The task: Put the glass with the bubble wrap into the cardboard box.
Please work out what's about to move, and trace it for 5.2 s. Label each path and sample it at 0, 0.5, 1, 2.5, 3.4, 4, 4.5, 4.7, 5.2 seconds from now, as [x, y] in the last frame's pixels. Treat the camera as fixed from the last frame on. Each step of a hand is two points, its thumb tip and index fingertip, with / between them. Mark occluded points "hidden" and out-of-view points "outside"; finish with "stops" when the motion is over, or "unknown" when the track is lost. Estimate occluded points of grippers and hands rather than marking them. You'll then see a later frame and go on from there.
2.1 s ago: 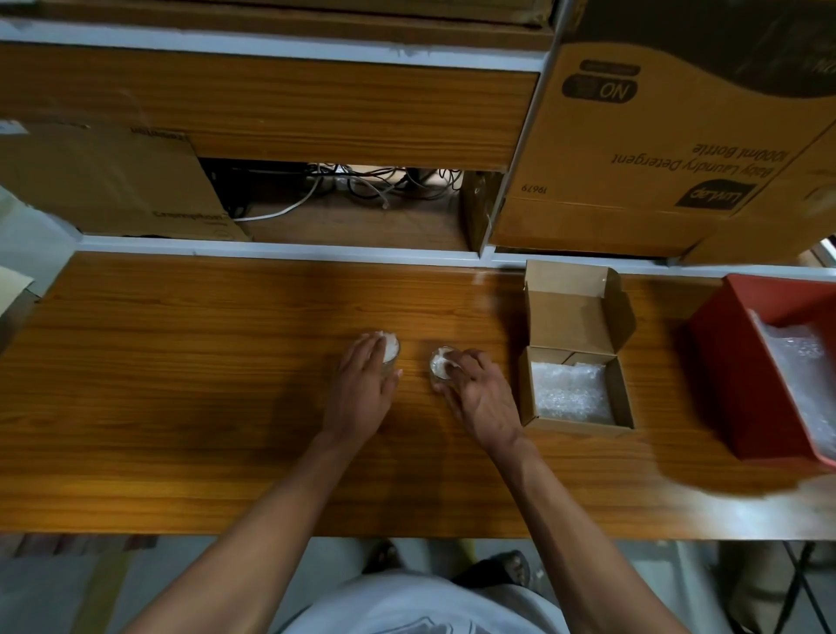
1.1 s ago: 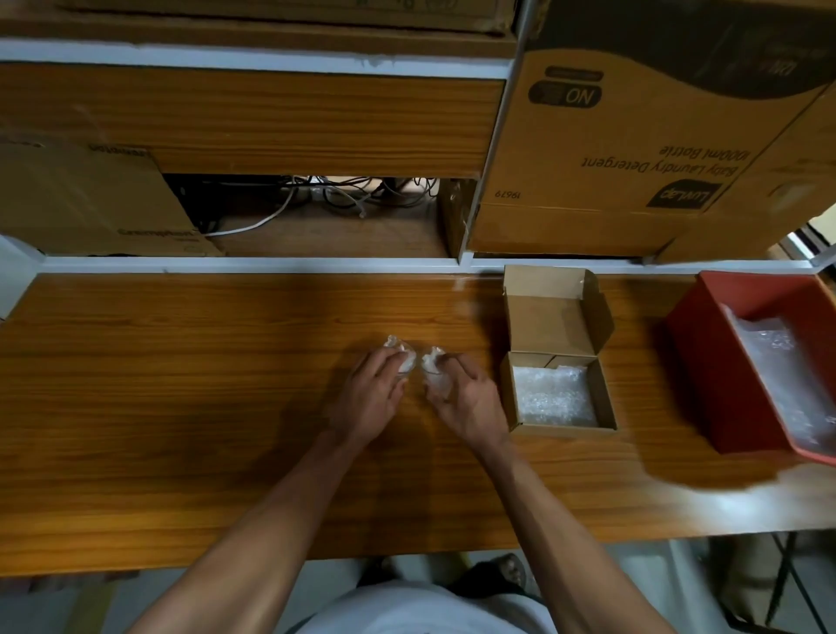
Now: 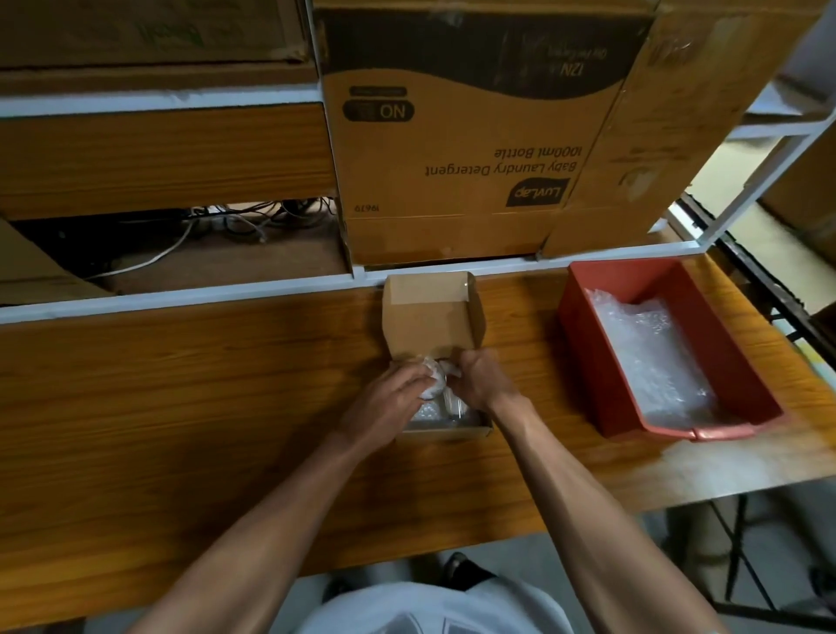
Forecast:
small glass wrapped in bubble wrap: [430, 382] [422, 397] [414, 397] stops
bubble wrap sheet: hidden hidden hidden hidden [650, 349] [647, 347] [684, 313] [687, 295] [624, 305]
left hand: [419, 401]/[430, 381] [405, 419]/[419, 407] [405, 430]/[418, 425] [418, 406]/[422, 362] [650, 345]/[642, 323] [635, 324]/[625, 304] [668, 274]/[668, 279] [667, 261]/[651, 256] [603, 265]/[594, 269]
right hand: [447, 378]/[451, 372] [454, 388]/[457, 363] [455, 414]/[463, 375] [471, 380]/[487, 374] [643, 376]/[665, 353] [645, 367]/[677, 319] [689, 297]/[697, 281] [699, 273]/[688, 289] [648, 272]/[650, 279]

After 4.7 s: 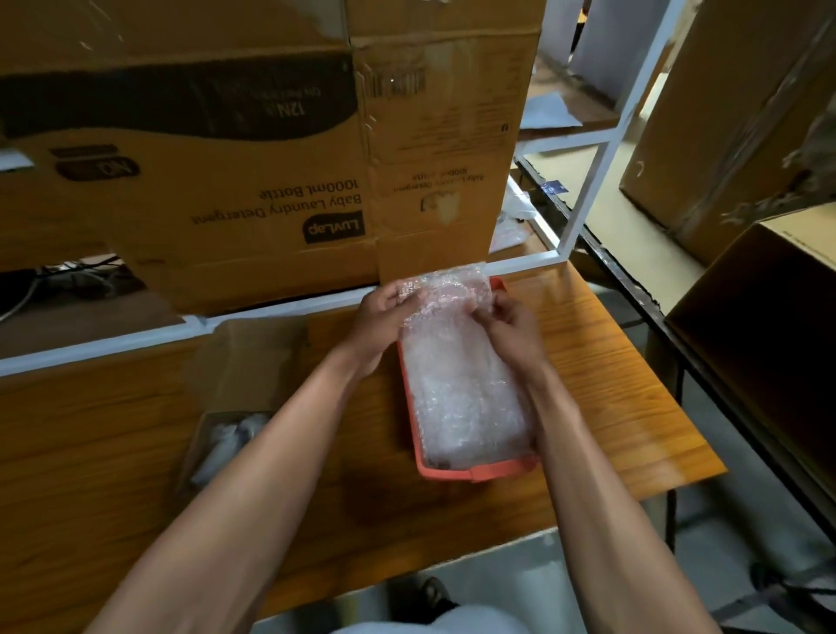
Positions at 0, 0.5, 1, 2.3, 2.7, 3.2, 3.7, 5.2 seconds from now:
bubble wrap sheet: [448, 327] [357, 350] [259, 375] [220, 398] [203, 385] [193, 402] [179, 400] [178, 428]
left hand: [428, 293]/[425, 287] [334, 309]/[352, 309] [235, 347]/[253, 345] [183, 391]/[206, 394] [188, 372]/[189, 356] [215, 391]/[206, 373] [199, 381]/[192, 351] [190, 432]/[187, 409]
right hand: [463, 302]/[471, 316] [391, 310]/[396, 316] [272, 338]/[295, 328] [268, 370]/[257, 368] [246, 365]/[242, 348] [223, 355]/[219, 346] [188, 401]/[208, 368] [207, 409]/[205, 402]

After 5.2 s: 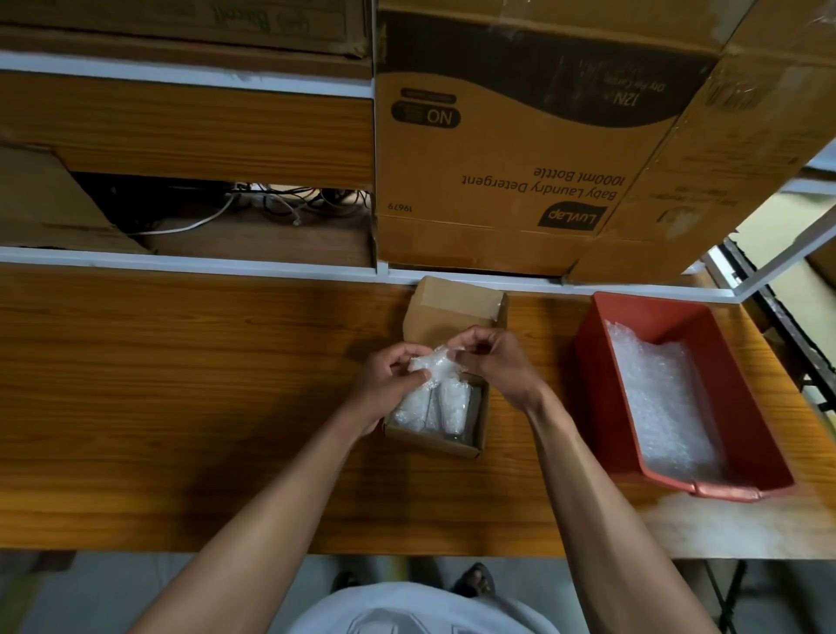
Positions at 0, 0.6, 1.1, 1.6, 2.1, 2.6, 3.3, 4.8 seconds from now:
bubble wrap sheet: [435, 367] [440, 387] [455, 399] [457, 401] [457, 404] [449, 399] [447, 400] [438, 401]
left hand: [429, 373]/[432, 352] [436, 391]/[432, 385] [444, 403]/[438, 392] [457, 407]/[439, 387] [442, 399]/[442, 399] [442, 420]/[434, 422] [431, 421]/[435, 409] [420, 396]/[423, 377]
right hand: [454, 357]/[450, 350] [452, 381]/[452, 364] [470, 421]/[470, 382] [469, 426]/[472, 383] [466, 428]/[472, 386] [463, 424]/[467, 384] [456, 423]/[460, 380] [449, 417]/[455, 375]

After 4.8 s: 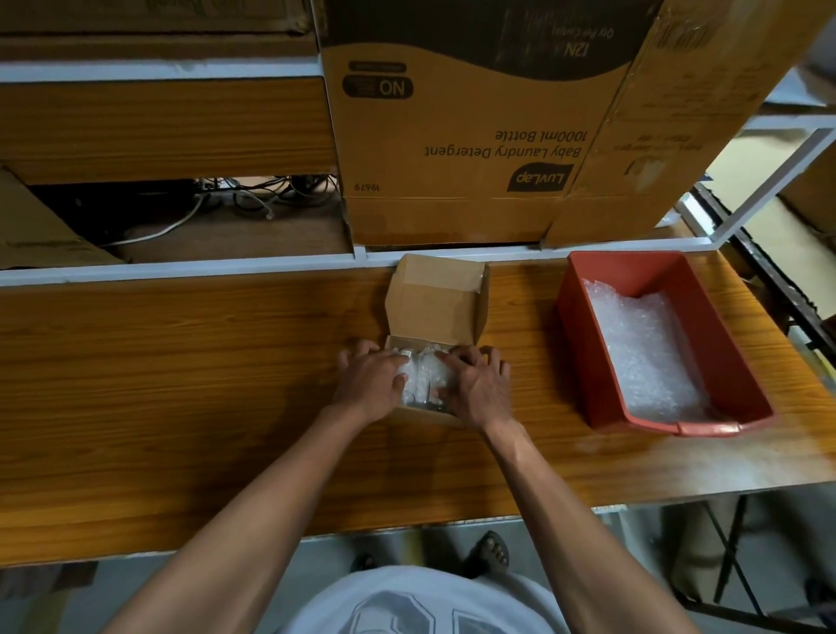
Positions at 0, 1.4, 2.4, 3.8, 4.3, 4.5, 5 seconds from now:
bubble wrap sheet: hidden [655, 331] [664, 308] [537, 312] [513, 314] [510, 310] [509, 300]
left hand: [407, 372]/[408, 354] [668, 295]/[622, 281] [649, 297]/[617, 255] [524, 273]/[523, 253] [500, 271]/[500, 250] [490, 258]/[490, 245] [487, 258]/[485, 252]
right hand: [437, 390]/[439, 349] [687, 350]/[690, 338] [712, 310]/[698, 327] [584, 258]/[578, 254] [556, 276]/[556, 262] [559, 263]/[554, 260] [559, 256]/[558, 263]

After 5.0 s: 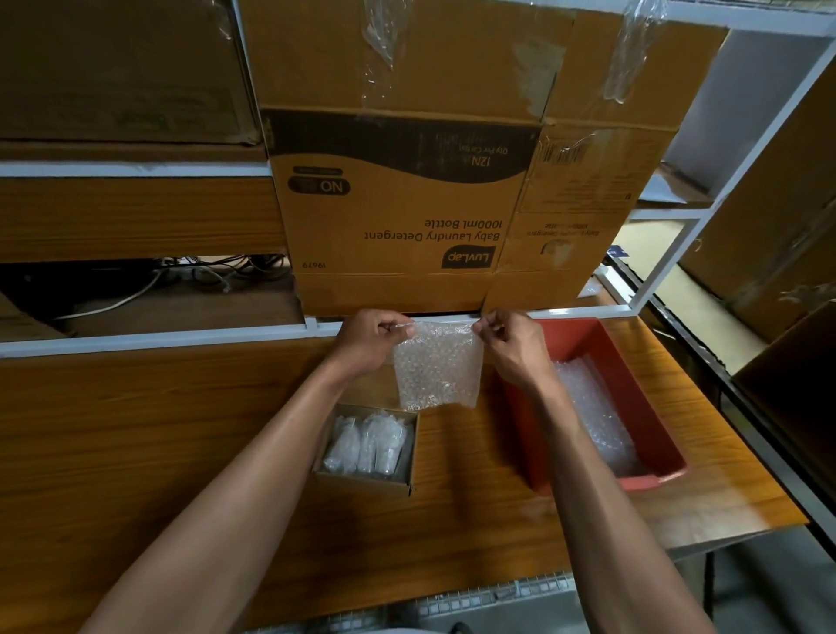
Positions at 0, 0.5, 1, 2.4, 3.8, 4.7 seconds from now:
bubble wrap sheet: [438, 365] [441, 373] [443, 388] [446, 366] [367, 381] [385, 375]
left hand: [415, 327]/[415, 322] [411, 321]/[421, 329] [429, 340]/[429, 335] [447, 340]/[441, 313] [366, 376]/[369, 365] [393, 380]/[394, 361]
right hand: [478, 325]/[478, 331] [466, 326]/[471, 314] [466, 345]/[476, 357] [452, 329]/[449, 329] [359, 405]/[373, 353] [405, 368]/[405, 386]

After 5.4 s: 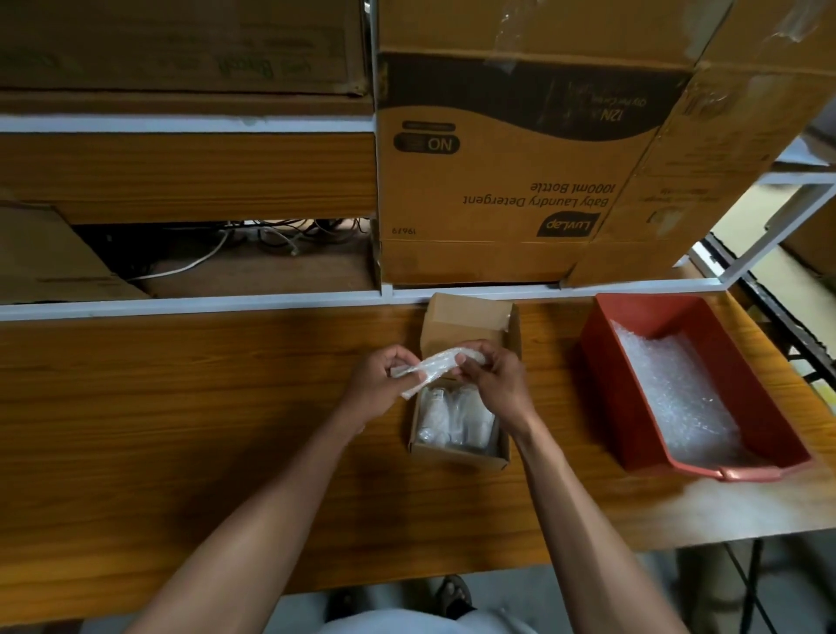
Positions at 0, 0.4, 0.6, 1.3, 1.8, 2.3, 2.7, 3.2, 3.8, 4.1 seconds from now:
bubble wrap sheet: [436, 367] [416, 383] [418, 382] [433, 395] [420, 407] [428, 414] [436, 417] [432, 411] stops
left hand: [423, 376]/[418, 366] [433, 369]/[428, 356] [431, 368]/[423, 362] [441, 367]/[430, 362] [418, 382]/[412, 374] [427, 392]/[424, 387] [428, 392]/[431, 388] [429, 416]/[425, 397] [430, 440]/[425, 429] [426, 443]/[428, 421]
right hand: [461, 357]/[457, 351] [436, 360]/[436, 356] [434, 361]/[438, 354] [451, 369]/[442, 365] [433, 428]/[431, 401] [447, 427]/[445, 413] stops

